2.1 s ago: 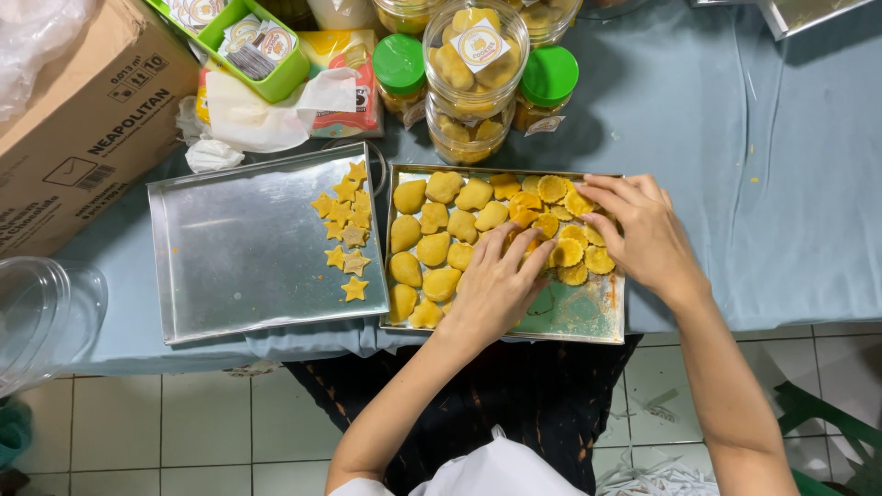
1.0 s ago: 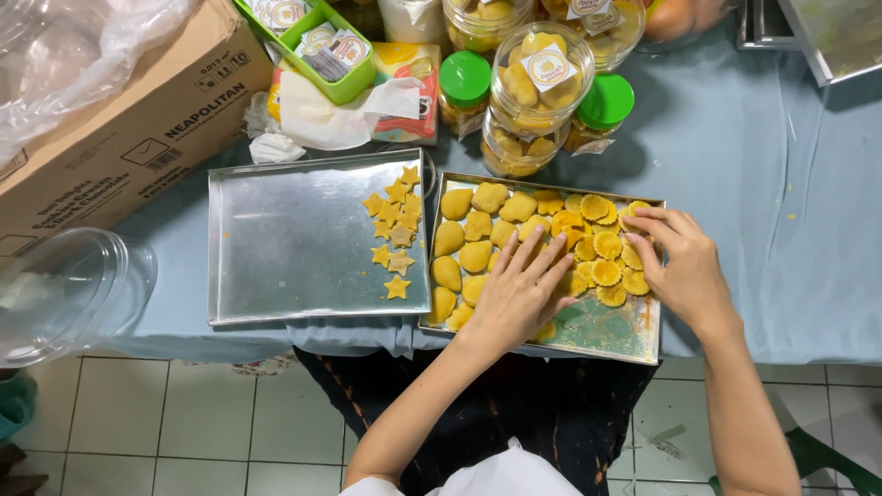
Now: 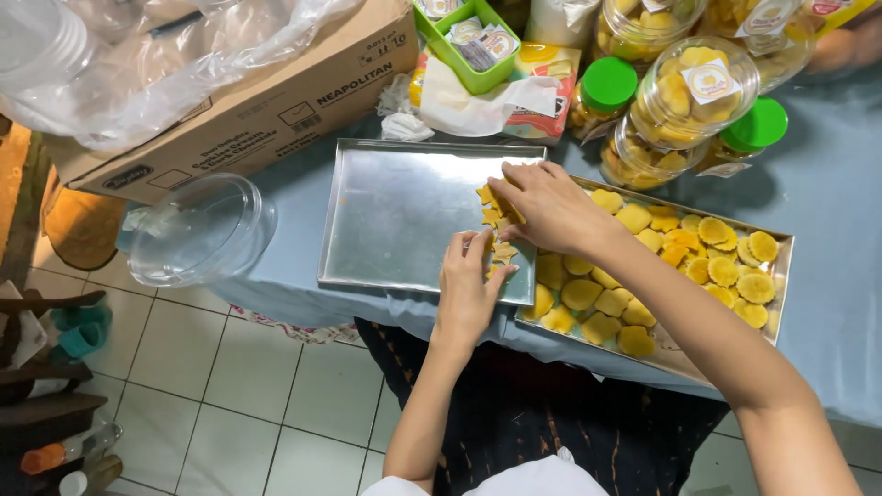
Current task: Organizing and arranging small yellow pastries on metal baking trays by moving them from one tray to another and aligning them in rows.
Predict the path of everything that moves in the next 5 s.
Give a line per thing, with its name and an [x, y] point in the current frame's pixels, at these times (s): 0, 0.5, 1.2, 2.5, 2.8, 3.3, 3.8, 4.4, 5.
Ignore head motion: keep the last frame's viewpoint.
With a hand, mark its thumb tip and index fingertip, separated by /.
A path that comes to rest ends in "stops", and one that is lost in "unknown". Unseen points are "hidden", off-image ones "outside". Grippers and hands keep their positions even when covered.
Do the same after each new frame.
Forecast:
yellow star cookie: [495, 261] [496, 251] [519, 253] [682, 337] [672, 343] [657, 352] [660, 355] hidden hidden
yellow star cookie: hidden [505, 213] [684, 333] [694, 345] [693, 348] [702, 347] [695, 344] hidden hidden
left hand: [514, 270]/[491, 233] [502, 265]/[496, 242] [528, 267]/[516, 244] [664, 342]/[686, 329] [665, 336]/[680, 329] [660, 341]/[678, 322] [645, 342]/[689, 332] [571, 268]/[577, 248] [497, 265]/[493, 248]
right hand: [507, 236]/[498, 191] [510, 220]/[501, 211] [689, 345]/[684, 327] [686, 366]/[689, 339] [701, 365]/[701, 355] [715, 355]/[706, 348] [699, 351]/[698, 338] [642, 292]/[635, 286] [512, 246]/[511, 242]

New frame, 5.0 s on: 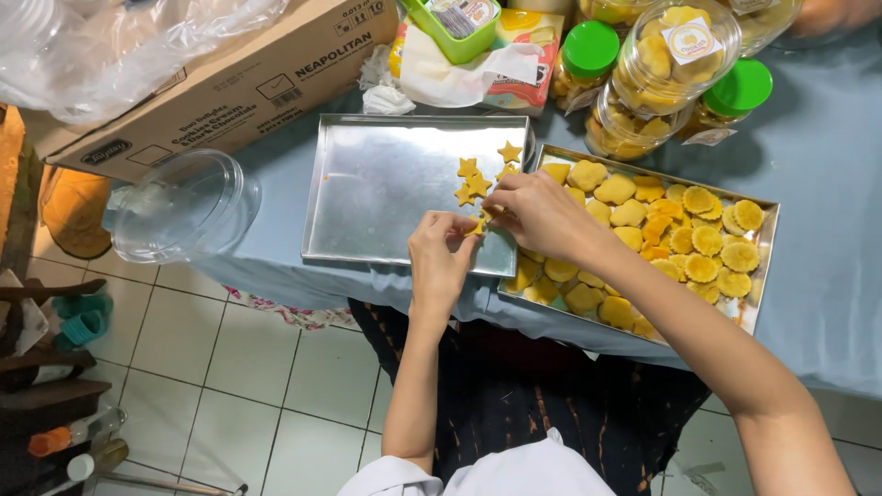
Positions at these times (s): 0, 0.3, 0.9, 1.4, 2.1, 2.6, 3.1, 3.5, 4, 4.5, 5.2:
yellow star cookie: [489, 212] [493, 216] [701, 311] [664, 307] hidden hidden hidden hidden hidden hidden hidden
yellow star cookie: [477, 229] [476, 231] [483, 236] [482, 238] [461, 233] [471, 229] [477, 238] [478, 238] [482, 228] [697, 319] hidden
yellow star cookie: [504, 210] [504, 210] [504, 210] [504, 210] [496, 216] [492, 219] [501, 229] [506, 226] [513, 222] [754, 316] hidden
left hand: [479, 240]/[475, 223] [482, 243]/[479, 229] [490, 237]/[485, 231] [491, 242]/[482, 234] [470, 246]/[458, 226] [488, 254]/[476, 223] [495, 257]/[485, 224] [501, 259]/[486, 227] [501, 242]/[490, 218] [659, 331]/[678, 307] [490, 204]/[467, 166]
right hand: [494, 220]/[493, 217] [501, 205]/[489, 191] [709, 313]/[695, 294] [665, 318]/[663, 292] [487, 228]/[486, 216] [499, 237]/[488, 220] [495, 245]/[493, 237] [499, 250]/[498, 238] [512, 231]/[513, 224] [707, 318]/[705, 300] [670, 341]/[684, 295]

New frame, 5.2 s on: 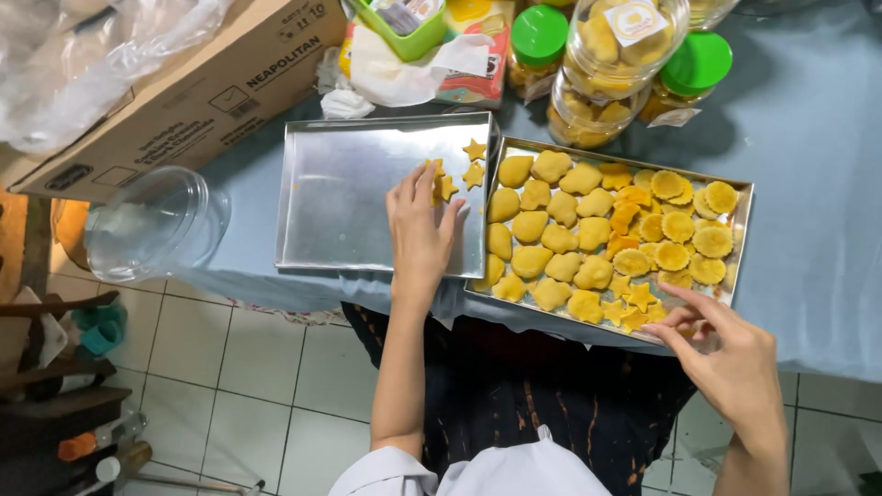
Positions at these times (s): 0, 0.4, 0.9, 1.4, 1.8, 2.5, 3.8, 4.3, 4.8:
yellow star cookie: [474, 149] [474, 149] [474, 149] [474, 149] [474, 149] [474, 149] [462, 158] [515, 179] [707, 301]
yellow star cookie: [473, 175] [473, 175] [473, 175] [473, 175] [473, 175] [473, 175] [464, 185] [505, 207] hidden
yellow star cookie: [436, 168] [450, 191] [464, 201] [644, 292] hidden hidden hidden hidden hidden
yellow star cookie: [446, 187] [445, 198] [462, 205] hidden hidden hidden hidden hidden hidden
yellow star cookie: [434, 200] [434, 200] [434, 200] [434, 200] [434, 200] [452, 214] [432, 172] [494, 198] hidden
left hand: [459, 200]/[433, 163] [457, 201]/[455, 188] [485, 212]/[475, 200] [655, 301]/[664, 290] [638, 296]/[655, 278] [463, 216]/[462, 190] [433, 174]/[434, 170] [497, 210]/[496, 193] [665, 311]/[667, 297]
right hand: [648, 332]/[661, 284] [635, 320]/[640, 290] [629, 316]/[636, 285] [693, 306]/[688, 301] [666, 319]/[676, 309] [650, 288]/[658, 286] [457, 174]/[461, 157] [500, 189]/[505, 171] [698, 308]/[705, 289]

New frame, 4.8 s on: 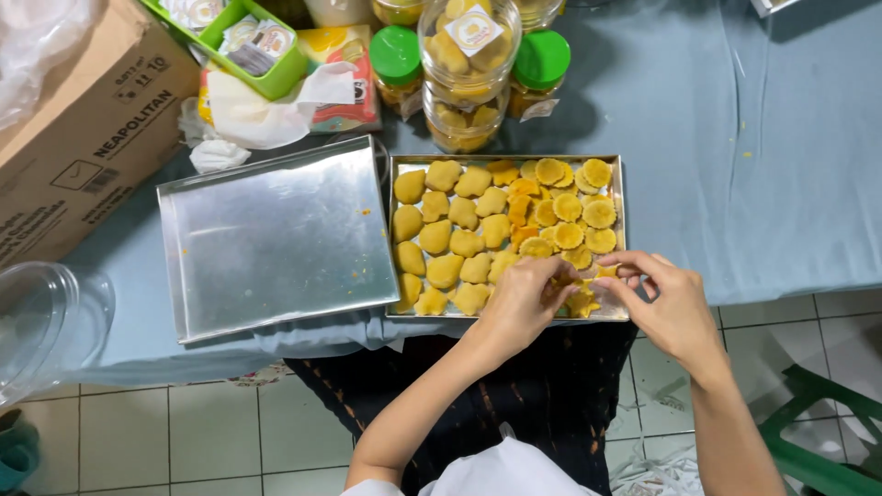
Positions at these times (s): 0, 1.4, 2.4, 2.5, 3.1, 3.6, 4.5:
shiny metal tray with white and blue underside: [277, 241] [277, 241] [289, 239] [293, 242] [456, 187] [588, 306] [507, 317]
left hand: [574, 290]/[572, 277] [562, 321]/[573, 239] [172, 260]/[162, 277] [180, 260]/[166, 279] [325, 262]/[296, 258] [387, 380]/[381, 378] [446, 341]/[445, 342]
right hand: [600, 280]/[602, 262] [555, 235]/[531, 212] [396, 246]/[402, 234] [402, 249]/[404, 238] [565, 196]/[566, 194] outside/[817, 71] [659, 272]/[564, 186]

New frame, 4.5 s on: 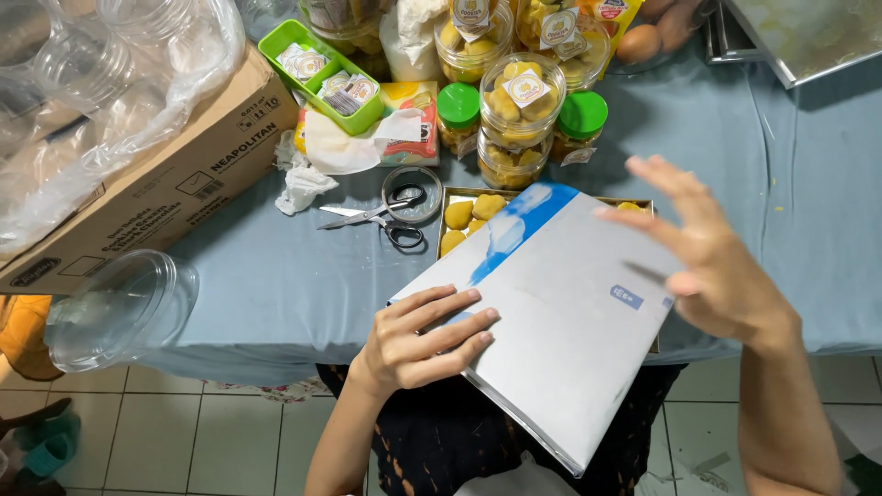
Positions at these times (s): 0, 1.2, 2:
shiny metal tray with white and blue underside: [544, 317] [650, 231] outside
left hand: [488, 339]/[488, 339] [515, 288]/[515, 263] [426, 269]/[435, 260]
right hand: [680, 287]/[600, 217] [623, 333]/[594, 359] outside/[872, 36]

